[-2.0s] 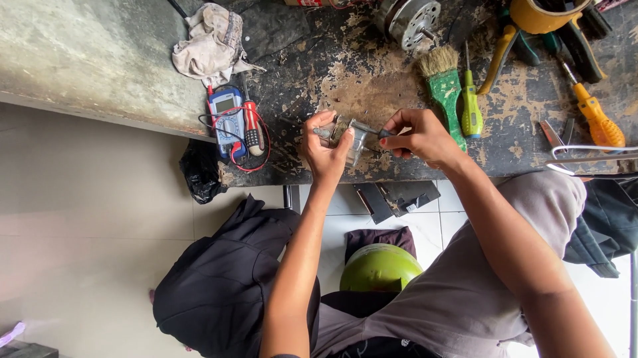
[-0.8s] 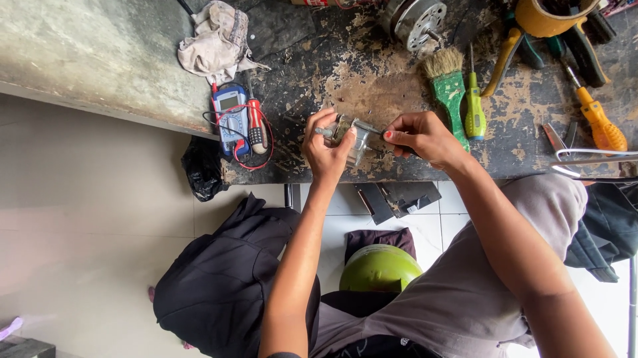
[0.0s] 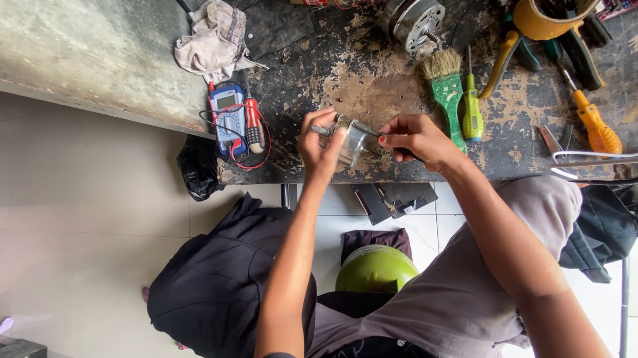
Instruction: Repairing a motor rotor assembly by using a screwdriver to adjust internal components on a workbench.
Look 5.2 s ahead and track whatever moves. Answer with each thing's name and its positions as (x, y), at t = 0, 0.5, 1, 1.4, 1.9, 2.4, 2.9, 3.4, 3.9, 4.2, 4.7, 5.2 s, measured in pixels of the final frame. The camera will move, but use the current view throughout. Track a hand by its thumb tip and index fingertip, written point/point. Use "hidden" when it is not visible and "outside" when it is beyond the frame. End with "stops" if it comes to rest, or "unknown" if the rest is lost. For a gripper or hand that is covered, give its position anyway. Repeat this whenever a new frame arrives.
black-handled screwdriver: (389, 139) (392, 135) (392, 137) (390, 137) (388, 137) (387, 136) (389, 140) (391, 142) (385, 132) (385, 132) (387, 137) (403, 136)
left hand: (342, 129)/(337, 117) (338, 122)/(340, 113) (340, 111)/(340, 115) (336, 116)/(337, 115) (338, 118)/(339, 117) (338, 118)/(338, 117) (337, 117)/(337, 115) (337, 117)/(338, 114) (337, 110)/(336, 113) (338, 113)/(336, 113) (337, 113)/(338, 113) (375, 97)/(374, 94)
right hand: (382, 141)/(385, 138) (388, 148)/(390, 134) (389, 139)/(391, 133) (387, 139)/(390, 138) (383, 144)/(387, 133) (383, 146)/(388, 135) (381, 138)/(387, 138) (386, 133)/(383, 141) (382, 140)/(379, 127) (382, 142)/(379, 128) (386, 138)/(382, 135) (401, 144)/(398, 135)

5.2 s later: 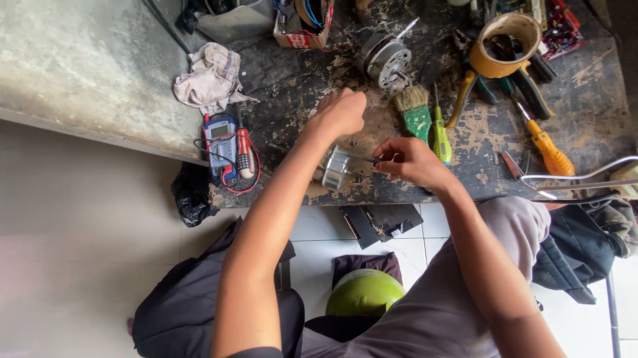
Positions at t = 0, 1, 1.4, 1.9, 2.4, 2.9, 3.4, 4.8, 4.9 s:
left hand: (356, 126)/(355, 123) (309, 131)/(315, 125) (314, 140)/(315, 133) (319, 145)/(321, 139) (324, 146)/(324, 138) (319, 145)/(319, 138) stops
right hand: (378, 167)/(376, 159) (383, 155)/(382, 145) (368, 157)/(366, 152) (365, 160)/(363, 155) (364, 161)/(361, 153) (363, 162)/(361, 156) (364, 162)/(363, 157) (364, 168)/(369, 154) (366, 167)/(372, 156)

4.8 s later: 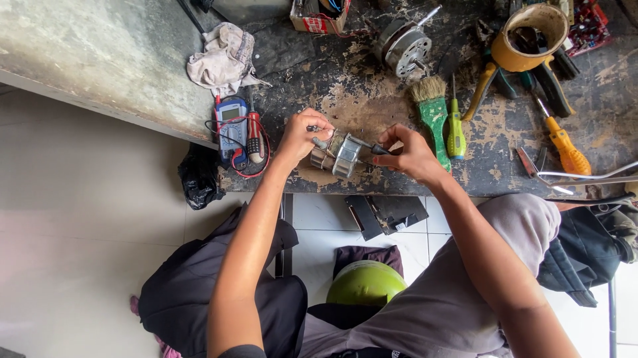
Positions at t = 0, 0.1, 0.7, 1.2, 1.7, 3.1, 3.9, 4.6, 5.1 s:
black-handled screwdriver: (380, 150) (381, 149) (382, 152) (382, 151) (377, 145) (378, 140) (380, 141) (376, 140) (371, 136)
left hand: (333, 136)/(332, 130) (333, 136)/(332, 131) (331, 137)/(332, 131) (332, 136)/(333, 131) (335, 133)/(336, 127) (326, 132)/(328, 127) (330, 132)/(331, 127) (325, 131)/(326, 128) (319, 128)/(324, 129)
right hand: (375, 159)/(381, 145) (378, 159)/(384, 148) (377, 152)/(381, 155) (375, 151)/(378, 153) (371, 154)/(370, 144) (374, 146)/(376, 136) stops

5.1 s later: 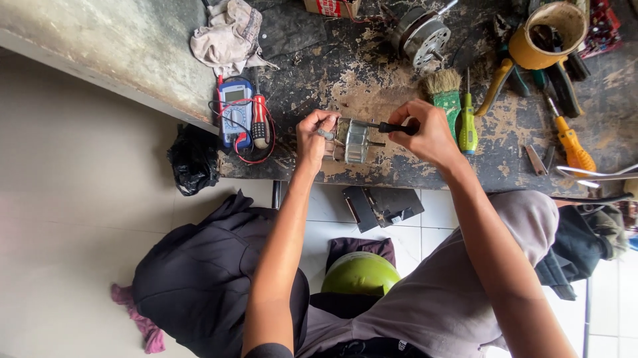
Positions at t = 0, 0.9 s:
small silver fan motor with gearbox: (348, 141) (367, 139)
black-handled screwdriver: (389, 127) (402, 125)
left hand: (333, 116)/(338, 117) (363, 134)/(361, 113)
right hand: (392, 136)/(392, 124) (404, 122)/(402, 117)

